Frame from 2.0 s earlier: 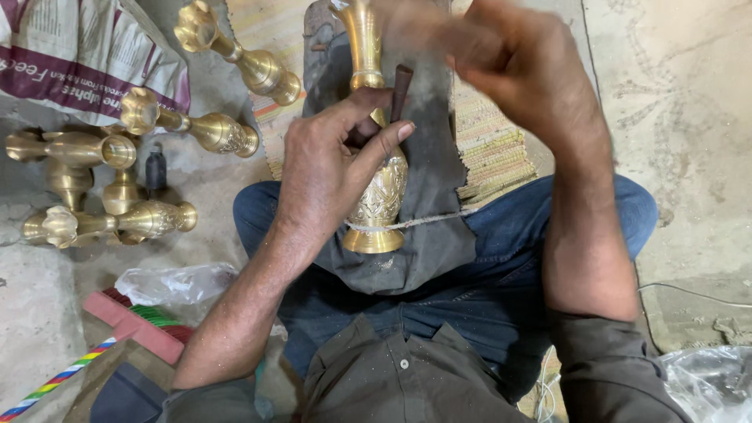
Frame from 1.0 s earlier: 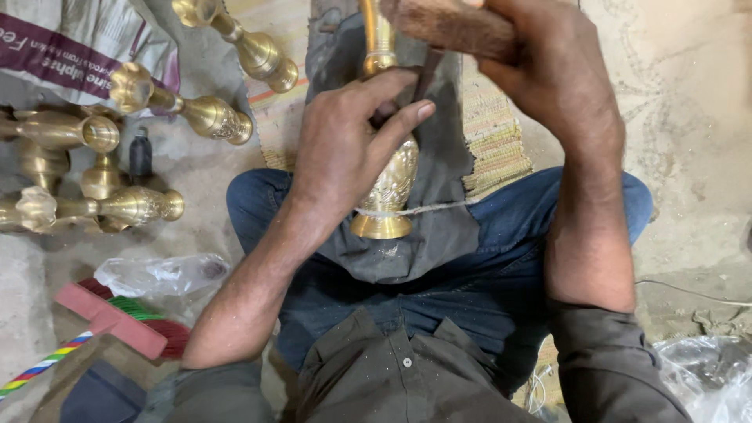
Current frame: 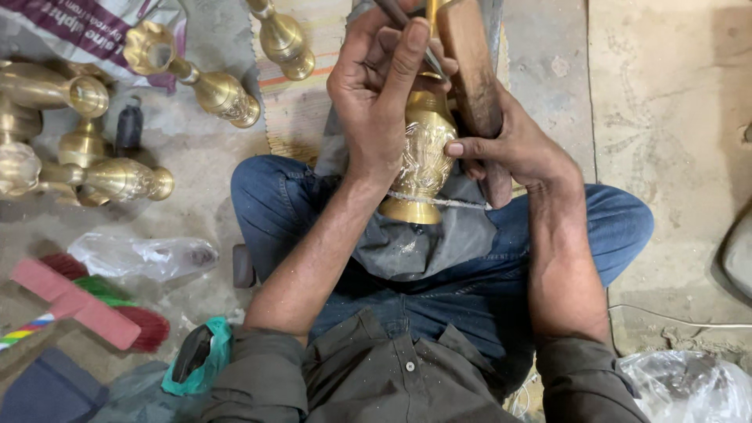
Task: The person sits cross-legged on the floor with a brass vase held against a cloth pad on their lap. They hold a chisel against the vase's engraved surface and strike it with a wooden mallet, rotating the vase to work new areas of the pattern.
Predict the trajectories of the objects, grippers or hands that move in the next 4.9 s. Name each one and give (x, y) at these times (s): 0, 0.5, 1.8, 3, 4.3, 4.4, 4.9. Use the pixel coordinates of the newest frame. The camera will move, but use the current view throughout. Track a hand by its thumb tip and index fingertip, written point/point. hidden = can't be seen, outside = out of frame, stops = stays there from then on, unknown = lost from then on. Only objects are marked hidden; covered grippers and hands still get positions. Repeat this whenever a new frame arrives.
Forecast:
wooden mallet: (476, 94) (466, 108) (474, 111) (487, 114) (467, 119) stops
dark metal chisel: (414, 38) (343, 94) (371, 146) (397, 56) (61, 105) (83, 104) (139, 98)
engraved brass vase: (425, 127) (423, 127) (424, 126) (423, 121) (105, 115) (120, 111) (126, 113)
left hand: (411, 38)/(413, 20) (353, 99)/(348, 67) (385, 154)/(381, 133) (449, 57)/(410, 78) (63, 64)/outside (90, 65)/(27, 54) (85, 86)/(6, 101)
right hand: (448, 148)/(456, 65) (434, 163)/(468, 87) (438, 174)/(465, 80) (459, 168)/(450, 100) (445, 157)/(432, 97) stops

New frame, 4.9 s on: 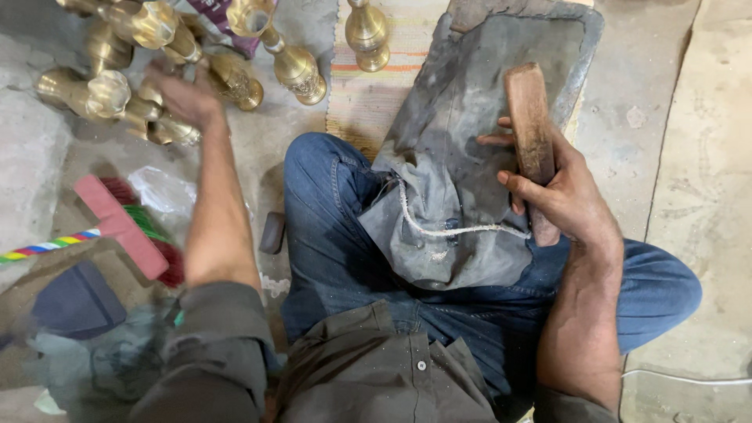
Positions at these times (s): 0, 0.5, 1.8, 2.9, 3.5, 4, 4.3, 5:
wooden mallet: (532, 147) (533, 148) (521, 146) (519, 146) (530, 119) (592, 112) (597, 124) (580, 118)
dark metal chisel: (231, 56) (275, 62) hidden hidden (146, 125) (327, 78) (511, 31) (483, 114)
engraved brass vase: (288, 59) (290, 58) (374, 38) (350, 75) stops
engraved brass vase: (150, 115) (150, 115) (150, 115) (150, 115) (170, 118) (347, 114) (504, 107) (511, 103)
white rope: (444, 233) (444, 233) (444, 233) (444, 233) (444, 233) (444, 233) (444, 233) (464, 231)
left hand: (189, 34)/(123, 32) (313, 37)/(285, 31) outside (224, 101)/(218, 93) (153, 84)/(126, 95) (326, 36)/(331, 23) (561, 21)/(521, 48) (461, 242)/(461, 224)
right hand: (503, 180)/(504, 120) (501, 177)/(509, 118) (498, 179)/(503, 121) (496, 179)/(502, 124) (496, 154)/(555, 99) (543, 134)/(572, 114) (545, 145)/(566, 107) (538, 135)/(570, 87)

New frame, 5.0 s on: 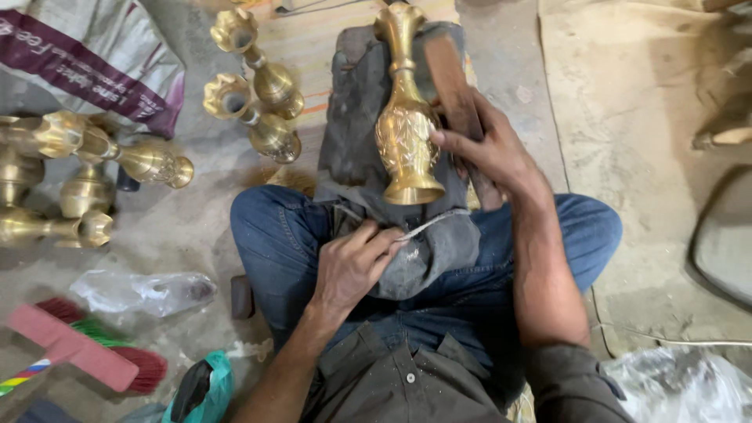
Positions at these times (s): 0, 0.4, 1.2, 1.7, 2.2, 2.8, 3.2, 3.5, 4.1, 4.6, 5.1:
wooden mallet: (461, 112) (443, 115) (438, 104) (494, 86) (498, 90) (516, 120) (603, 123) (522, 141) (542, 138) (559, 126) (546, 132)
dark metal chisel: (382, 131) (381, 184) (353, 185) (367, 128) (446, 134) (465, 145) (474, 156) (467, 155) (474, 156) stops
engraved brass vase: (405, 114) (397, 119) (408, 119) (419, 112) (434, 110) (441, 116) stops
white rope: (405, 235) (419, 174) (433, 205) stops
left hand: (405, 247)/(399, 230) (416, 182)/(402, 173) (346, 166)/(336, 146) (387, 149)/(380, 122) (452, 158)/(455, 124) (460, 172)/(468, 140) (468, 178)/(477, 146) stops
right hand: (432, 136)/(445, 89) (416, 165)/(428, 98) (400, 155)/(430, 83) (469, 116)/(501, 91) (489, 119)/(514, 79) (501, 135)/(517, 109) (525, 125)/(546, 124) (512, 125)/(533, 125) (502, 137)/(526, 126) (521, 132)/(532, 134) (524, 135)/(567, 118)

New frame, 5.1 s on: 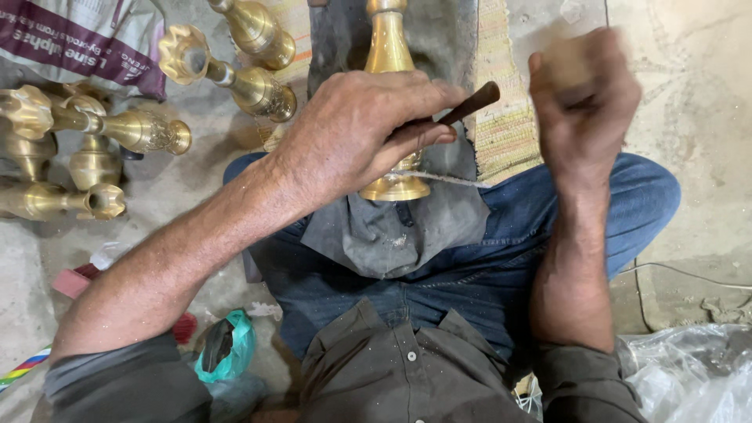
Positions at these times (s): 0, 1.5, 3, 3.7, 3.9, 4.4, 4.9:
wooden mallet: (573, 68) (534, 91) (526, 79) (521, 75) (519, 73) (517, 68) (539, 64)
dark metal chisel: (458, 113) (447, 118) (444, 110) (440, 108) stops
left hand: (448, 142)/(461, 98) (443, 147)/(453, 103) (439, 139)/(448, 95) (436, 137)/(445, 91) (435, 142)/(441, 98) (435, 139)/(444, 95) (432, 140)/(438, 92)
right hand: (543, 75)/(606, 45) (550, 105)/(574, 103) (536, 100)/(567, 103) (537, 90)/(565, 90) (534, 97)/(563, 94) (539, 84)/(559, 85) (536, 96)/(563, 95)

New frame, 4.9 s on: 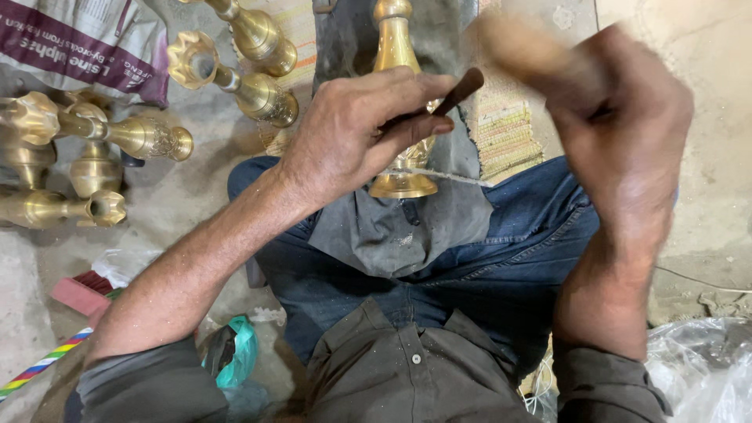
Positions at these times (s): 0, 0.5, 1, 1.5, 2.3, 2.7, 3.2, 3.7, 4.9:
wooden mallet: (543, 63) (608, 44) (594, 46) (617, 38) (560, 15) (505, 45) (498, 35) outside outside
dark metal chisel: (450, 101) (448, 103) (447, 101) (445, 101) (432, 92) (429, 94) (422, 88) (417, 78) (399, 82)
left hand: (444, 135)/(450, 89) (441, 134)/(449, 92) (442, 134)/(450, 90) (438, 132)/(447, 84) (428, 122)/(432, 72) (430, 121)/(433, 72) (424, 118)/(427, 70) (420, 113)/(422, 66) (416, 110)/(406, 77)
right hand: (540, 94)/(566, 92) (546, 77)/(570, 78) (536, 78)/(567, 71) (554, 80)/(568, 69) (556, 56)/(572, 44) (529, 53)/(567, 52) (535, 48)/(562, 39) (550, 31)/(563, 15) (540, 14)/outside

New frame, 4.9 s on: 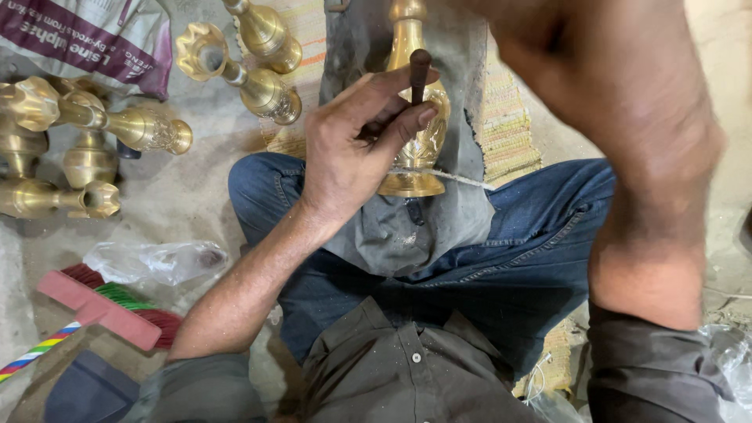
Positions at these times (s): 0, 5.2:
dark metal chisel: (417, 88) (377, 114)
engraved brass vase: (410, 75) (414, 92)
left hand: (432, 117)/(424, 84) (398, 129)/(374, 97)

